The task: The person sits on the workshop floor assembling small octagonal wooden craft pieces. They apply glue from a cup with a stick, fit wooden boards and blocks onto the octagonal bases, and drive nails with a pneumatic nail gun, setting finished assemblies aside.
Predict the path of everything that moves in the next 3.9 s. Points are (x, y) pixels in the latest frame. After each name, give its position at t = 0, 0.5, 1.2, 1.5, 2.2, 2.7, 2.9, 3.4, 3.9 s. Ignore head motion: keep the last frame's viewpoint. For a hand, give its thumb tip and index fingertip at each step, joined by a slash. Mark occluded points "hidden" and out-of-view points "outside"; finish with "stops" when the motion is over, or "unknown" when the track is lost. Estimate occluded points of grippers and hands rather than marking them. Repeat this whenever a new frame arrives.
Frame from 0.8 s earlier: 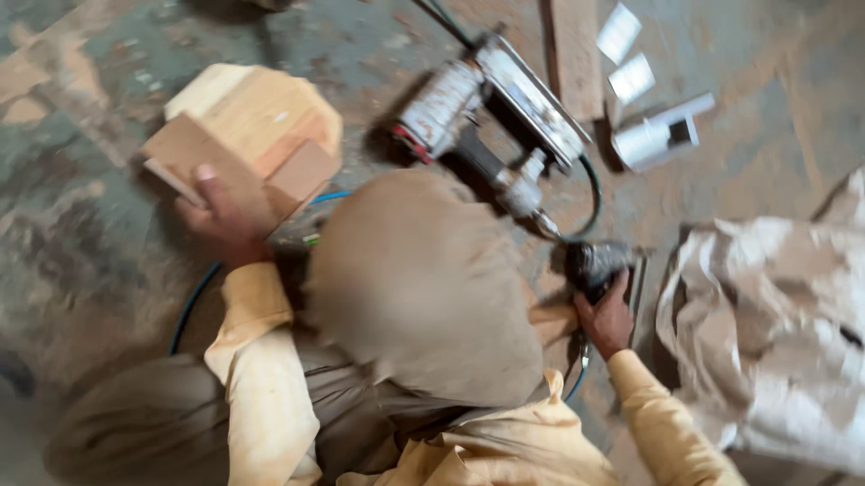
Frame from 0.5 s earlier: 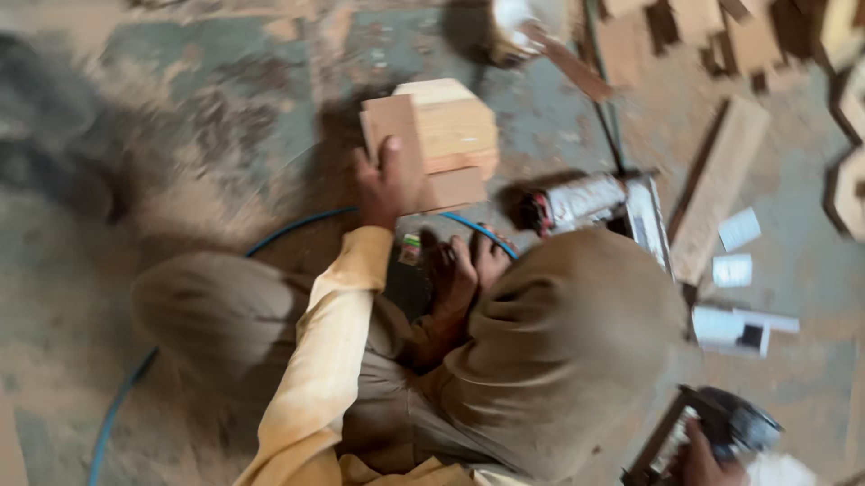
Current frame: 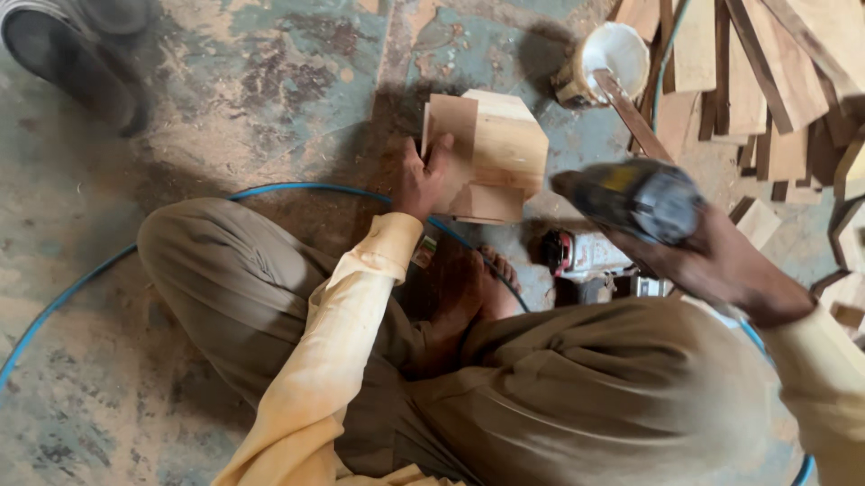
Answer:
black pneumatic nail gun: (635, 203) (545, 132) (558, 131) (558, 129) (565, 144) (595, 170) (574, 186) (573, 180) (589, 179)
left hand: (449, 139)/(416, 137) (461, 144)/(435, 146) (465, 142)/(438, 151) (468, 142)/(441, 154) (471, 145)/(444, 156) (475, 143)/(448, 153) (477, 143)/(451, 152) (481, 137)/(457, 141) (482, 140)/(458, 146)
right hand: (638, 257)/(633, 217) (540, 169)/(534, 146) (550, 168)/(542, 133) (551, 170)/(543, 123) (559, 181)/(556, 120) (594, 207)/(582, 168) (592, 226)/(567, 188) (584, 219)/(560, 178) (598, 221)/(567, 177)

